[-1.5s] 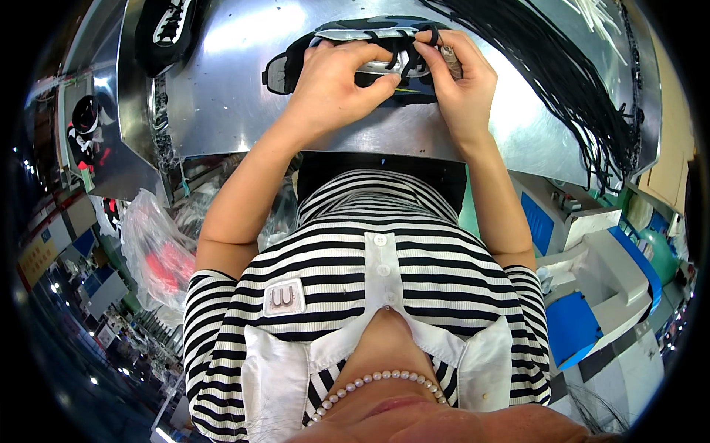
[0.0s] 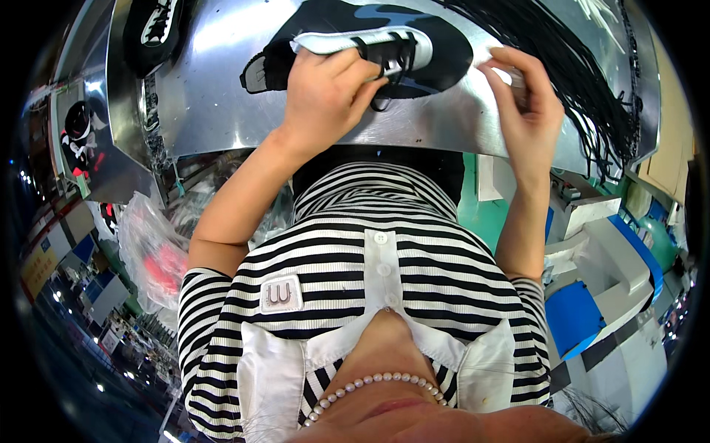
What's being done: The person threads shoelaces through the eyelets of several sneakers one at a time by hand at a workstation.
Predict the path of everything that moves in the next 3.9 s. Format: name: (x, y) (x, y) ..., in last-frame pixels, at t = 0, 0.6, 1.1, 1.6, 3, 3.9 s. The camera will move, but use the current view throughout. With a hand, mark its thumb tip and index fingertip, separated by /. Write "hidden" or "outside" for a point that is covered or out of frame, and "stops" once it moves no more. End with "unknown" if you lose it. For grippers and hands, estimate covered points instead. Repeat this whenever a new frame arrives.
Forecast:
black sneaker upper with blue and neon-yellow markings: (372, 51) (371, 63) (358, 72) (349, 73) (350, 68) (364, 48)
black shoelace: (397, 58) (405, 55) (392, 68) (384, 73) (375, 63) (385, 39)
small metal lacing awl: (516, 80) (456, 7) (437, 44) (406, 34) (419, 41) (389, 94)
left hand: (380, 81)/(372, 74) (379, 84)/(378, 75) (372, 62)/(353, 22) (371, 60)/(358, 40) (353, 65)/(359, 37) (356, 25)/(350, 1)
right hand: (488, 69)/(490, 48) (424, 12)/outside (402, 51)/(395, 43) (381, 44)/(378, 38) (396, 38)/(403, 27) (372, 95)/(362, 83)

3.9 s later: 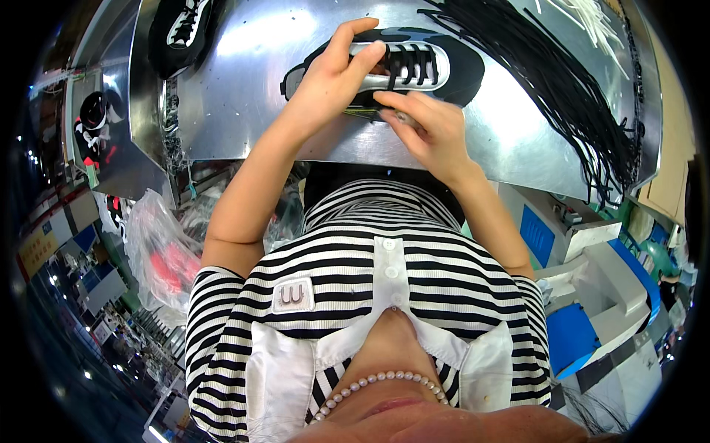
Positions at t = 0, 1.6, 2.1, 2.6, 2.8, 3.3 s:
black sneaker upper with blue and neon-yellow markings: (386, 73) (384, 86) (384, 99) (386, 95) (376, 100) (188, 82)
black shoelace: (406, 65) (404, 79) (417, 97) (409, 99) (410, 99) hidden
small metal lacing awl: (406, 119) hidden (468, 67) (458, 68) (462, 70) (537, 30)
left hand: (382, 51)/(376, 26) (385, 120)/(391, 97) (386, 128)/(370, 112) (380, 85)/(371, 87) (312, 142)/(293, 113) (182, 39)/(174, 27)
right hand: (390, 118)/(382, 106) (402, 112)/(408, 114) (449, 60)/(447, 54) (443, 64)/(441, 60) (446, 63)/(441, 61) (517, 18)/(520, 13)

